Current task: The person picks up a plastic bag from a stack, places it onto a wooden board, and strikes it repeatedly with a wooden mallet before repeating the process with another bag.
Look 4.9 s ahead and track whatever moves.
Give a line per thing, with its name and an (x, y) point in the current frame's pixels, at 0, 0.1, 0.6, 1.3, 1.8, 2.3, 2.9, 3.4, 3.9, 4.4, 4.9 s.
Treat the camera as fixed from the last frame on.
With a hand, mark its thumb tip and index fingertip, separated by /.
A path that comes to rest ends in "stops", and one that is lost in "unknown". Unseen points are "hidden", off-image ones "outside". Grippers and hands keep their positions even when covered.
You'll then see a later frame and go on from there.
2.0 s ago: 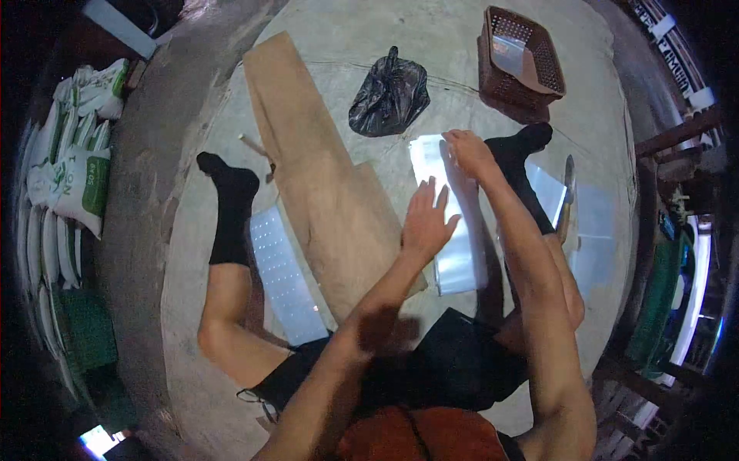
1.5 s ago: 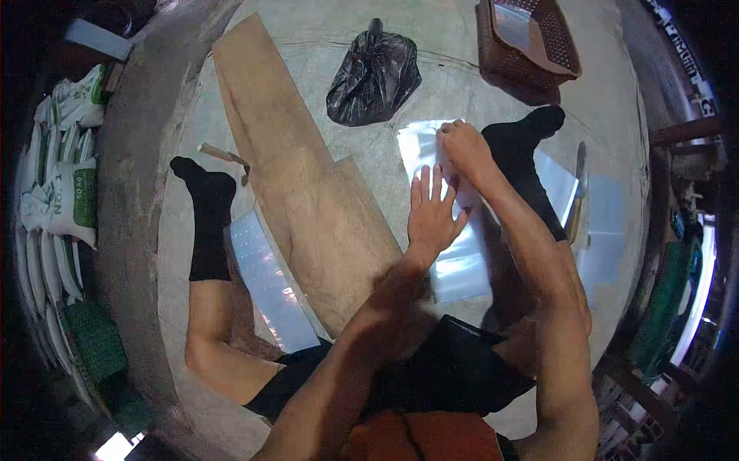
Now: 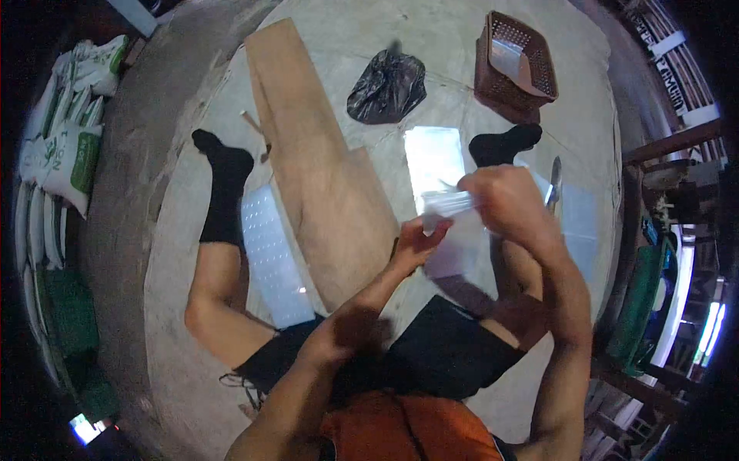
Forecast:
clear plastic bag bundle: (450, 210) (462, 217) (373, 235) (372, 222) (371, 229) (353, 234) (334, 212) (335, 224) (341, 225) (338, 221) (328, 213)
left hand: (445, 223)/(444, 213) (428, 241)/(431, 231) (321, 248)/(320, 242) (311, 248)/(299, 248) (303, 245)/(307, 234) (285, 234)/(285, 228) (233, 149)/(238, 147) (334, 210)/(344, 186) (335, 213)/(341, 195) (329, 209)/(332, 195) (162, 239)/(154, 210)
right hand: (479, 192)/(470, 186) (493, 205)/(484, 196) (414, 242)/(427, 190) (440, 179)/(448, 139) (427, 222)/(428, 215) (429, 213)/(426, 208) (401, 270)/(398, 274) (364, 273)/(362, 280) (245, 115)/(251, 101) (229, 112)/(239, 122) (686, 198)/(671, 124)

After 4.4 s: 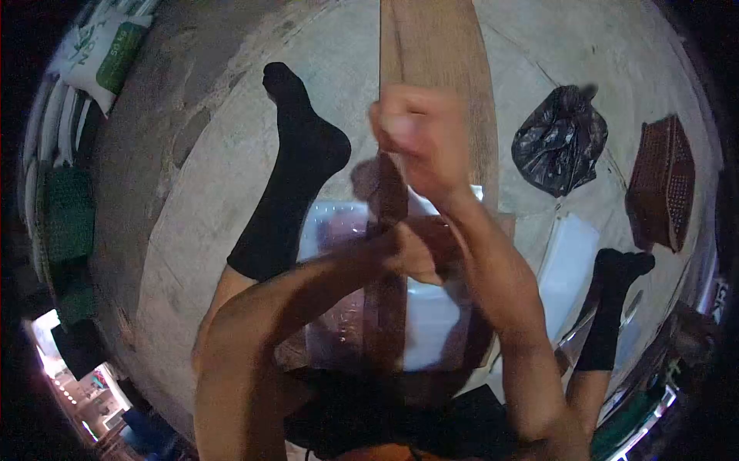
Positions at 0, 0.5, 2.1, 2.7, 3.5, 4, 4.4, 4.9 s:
clear plastic bag bundle: (439, 288) (440, 292) (440, 292) (446, 273) (441, 259) (443, 262) (449, 254) (440, 198)
pointed knife with wooden handle: (398, 129) hidden (665, 342) (477, 117) (390, 251) (403, 221) (436, 221) (475, 220)
left hand: (435, 268)/(442, 245) (185, 354)/(161, 314) (404, 318)/(410, 287) (450, 279)/(482, 244) (454, 258)/(484, 242) (457, 260)/(479, 244) (460, 255)/(482, 243) (457, 262)/(478, 254)

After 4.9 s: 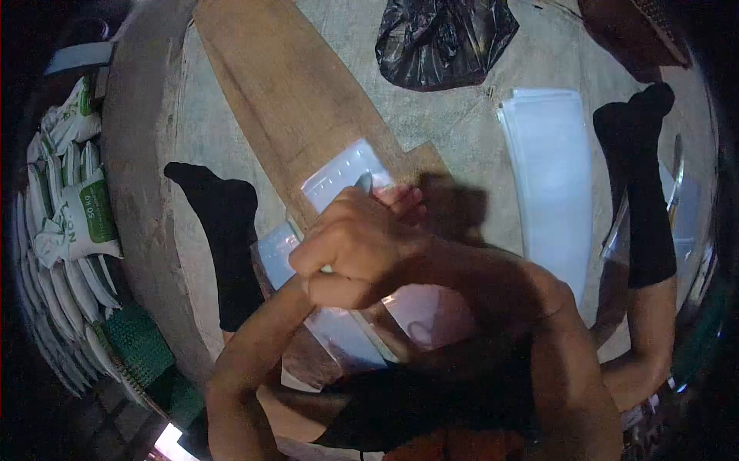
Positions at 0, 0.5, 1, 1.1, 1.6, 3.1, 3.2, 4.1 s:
clear plastic bag bundle: (346, 175) (388, 242) (386, 242) (389, 248) (391, 243) (377, 223) (376, 225) (380, 231)
pointed knife with wooden handle: (361, 188) (320, 232) (290, 285) (305, 256) (317, 318) (361, 266) (371, 234) hidden
left hand: (401, 230)/(417, 210) (398, 228)/(413, 202) (395, 244)/(419, 208) (395, 254)/(422, 219) (407, 255)/(426, 222) (420, 274)/(434, 244) (416, 270)/(431, 244) (414, 289)/(443, 258)
right hand: (314, 279)/(318, 271) (300, 294)/(313, 282) (292, 321)/(309, 307) (295, 328)/(312, 315) (316, 332)/(330, 320) (349, 339)/(361, 331) (346, 341)/(357, 333) (327, 352)/(334, 350)

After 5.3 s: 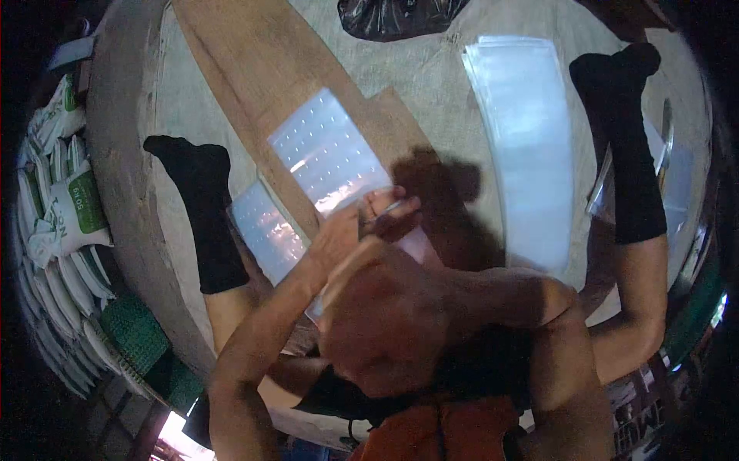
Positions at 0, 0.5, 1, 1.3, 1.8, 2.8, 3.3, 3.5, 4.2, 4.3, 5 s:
clear plastic bag bundle: (352, 182) (353, 182) (350, 189) (351, 189) (350, 192) (363, 207) (374, 198) (373, 197) (368, 202) (366, 199) (368, 207)
pointed knife with wooden handle: (361, 230) (342, 238) (325, 245) (315, 249) (343, 263) (421, 299) (410, 246) (395, 267) (361, 264) (353, 287) (370, 273)
left hand: (398, 245)/(412, 214) (383, 241)/(411, 207) (408, 257)/(424, 216) (397, 264)/(426, 227) (408, 267)/(429, 234) (409, 281)/(421, 231) (397, 209)/(371, 142) (398, 210)/(368, 140) (388, 212)/(367, 140) (388, 213)/(369, 140) (392, 233)/(375, 158)
right hand: (344, 317)/(360, 313) (342, 318)/(348, 314) (311, 316)/(303, 313) (322, 344)/(306, 346) (323, 329)/(307, 324) (421, 420)/(441, 395) (386, 336)/(403, 321) (379, 357)/(386, 341) (338, 344)/(351, 339) (328, 342)/(338, 331) (361, 349)/(366, 343)

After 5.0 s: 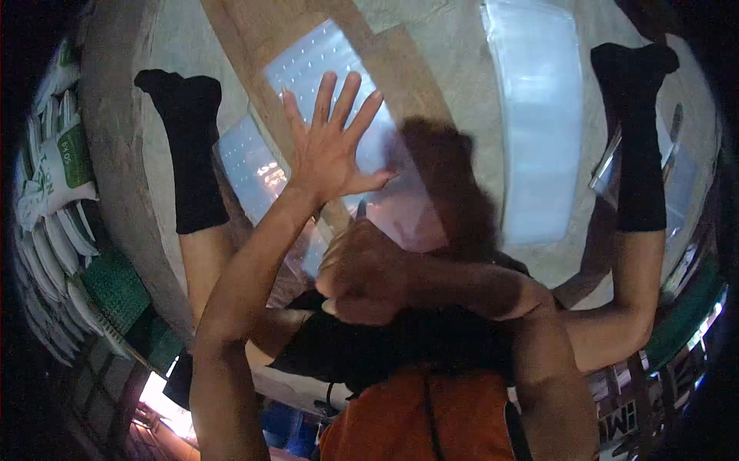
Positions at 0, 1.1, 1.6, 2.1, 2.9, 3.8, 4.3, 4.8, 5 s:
pointed knife with wooden handle: (360, 214) (428, 266) (401, 258) (376, 236) (385, 250) (432, 232) (443, 281) (424, 252) (407, 240)
left hand: (388, 175)/(378, 92) (405, 187)/(394, 115) unknown
right hand: (344, 299)/(350, 294) (406, 343)/(411, 330) (378, 322)/(380, 310) (348, 317)/(368, 303) (359, 339)/(367, 319) (405, 312)/(421, 301) (429, 379)/(437, 364) (421, 365)/(430, 354) (404, 347)/(414, 340)

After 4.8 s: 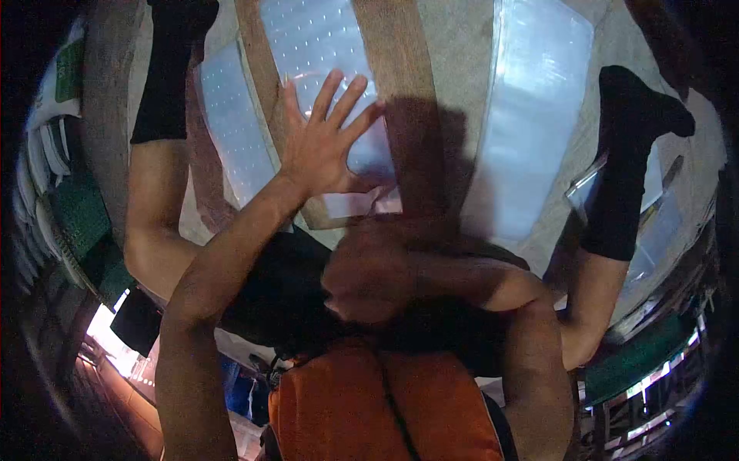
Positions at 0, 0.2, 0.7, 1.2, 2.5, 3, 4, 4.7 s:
clear plastic bag bundle: (335, 101) (338, 100) (337, 94) (350, 91) (202, 126) (239, 147) stops
pointed knife with wooden handle: (372, 213) (354, 194) (274, 106) outside hidden outside stops
left hand: (380, 184)/(382, 108) (378, 183)/(379, 109) (370, 176)/(380, 102) (377, 180)/(379, 106) (212, 188)/(231, 163) (261, 153)/(235, 131) (553, 126)/(558, 67) (551, 127)/(556, 74)
right hand: (344, 332)/(355, 323) (326, 307)/(340, 302) (301, 282)/(315, 274) (83, 40)/(105, 24) (72, 194)/(51, 134) (559, 75)/(574, 38) (568, 48)/(568, 30) (567, 37)/(569, 22)

